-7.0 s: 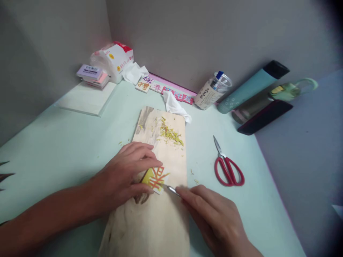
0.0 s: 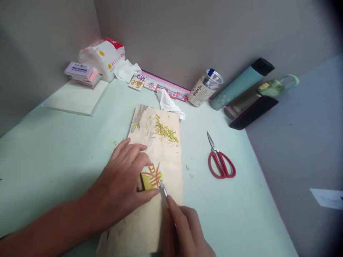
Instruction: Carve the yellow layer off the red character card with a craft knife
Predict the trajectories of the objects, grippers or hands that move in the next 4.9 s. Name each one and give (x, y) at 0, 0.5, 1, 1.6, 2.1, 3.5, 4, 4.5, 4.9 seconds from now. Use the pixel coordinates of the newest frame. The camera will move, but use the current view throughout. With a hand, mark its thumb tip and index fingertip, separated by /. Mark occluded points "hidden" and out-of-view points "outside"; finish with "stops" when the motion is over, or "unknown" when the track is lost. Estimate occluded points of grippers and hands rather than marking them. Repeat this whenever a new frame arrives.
yellow card with red character: (153, 177) (153, 177) (152, 177) (152, 177) (154, 174) (161, 174) (160, 180) (152, 181) (162, 166)
silver craft knife: hidden (166, 191) (170, 198) (176, 173) (182, 170) (182, 175) (178, 177) (179, 174) (189, 169)
left hand: (152, 183)/(149, 170) (153, 182)/(149, 170) (152, 182)/(149, 170) (149, 179)/(150, 170) (153, 178)/(152, 165) (151, 186)/(161, 187) (151, 183)/(153, 191) (139, 168)/(143, 174) (139, 161)/(144, 158)

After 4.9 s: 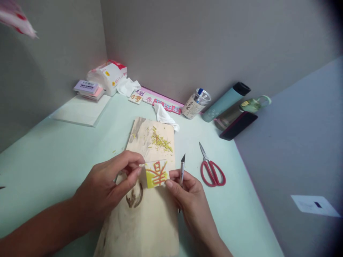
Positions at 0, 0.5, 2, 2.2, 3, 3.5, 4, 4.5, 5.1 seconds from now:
yellow card with red character: (158, 173) (154, 176) (147, 179) stops
silver craft knife: (182, 176) (178, 178) (162, 184) (161, 184) (160, 188) (162, 189) (160, 188) (169, 198) (171, 198)
left hand: (138, 168)/(142, 166) (145, 173)/(146, 160) (141, 183)/(152, 168) stops
right hand: (165, 180)/(164, 181) (165, 181)/(162, 182) (176, 186)/(166, 184) (176, 187)/(166, 185) (174, 190)/(161, 187) (178, 195)/(165, 188) (177, 197)/(163, 187) (175, 205)/(163, 191) (175, 209)/(162, 192)

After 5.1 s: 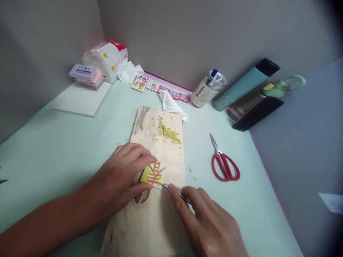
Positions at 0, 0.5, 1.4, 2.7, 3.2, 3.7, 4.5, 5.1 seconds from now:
silver craft knife: (181, 196) (178, 194) (169, 186) (173, 187) (170, 186) (169, 185) (171, 184) (172, 183)
left hand: (149, 177)/(159, 164) (148, 178)/(156, 165) (150, 182)/(146, 177) (145, 183)/(153, 167) stops
right hand: (187, 209)/(171, 188) (184, 209)/(172, 189) (185, 206)/(174, 188) (190, 197)/(176, 184) (186, 196)/(172, 185) (184, 195)/(171, 184) (187, 194)/(174, 183) (189, 192)/(176, 181)

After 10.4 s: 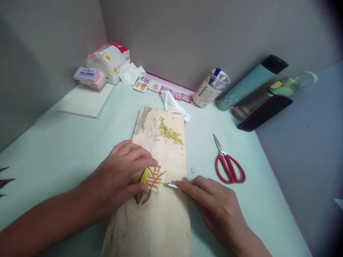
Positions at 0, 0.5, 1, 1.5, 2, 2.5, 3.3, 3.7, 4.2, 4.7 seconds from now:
silver craft knife: (174, 186) (173, 183) (174, 185) (174, 185) (173, 184) (171, 184) (216, 176) (173, 183) (174, 185) (176, 179)
right hand: (191, 189)/(177, 182) (191, 185)/(177, 179) (193, 187)/(179, 183) (192, 187)/(180, 184) (191, 183)/(180, 186) (180, 183)/(183, 194) (155, 181)/(166, 185) (157, 182)/(168, 186) (157, 186)/(174, 191) (180, 181)/(178, 187)

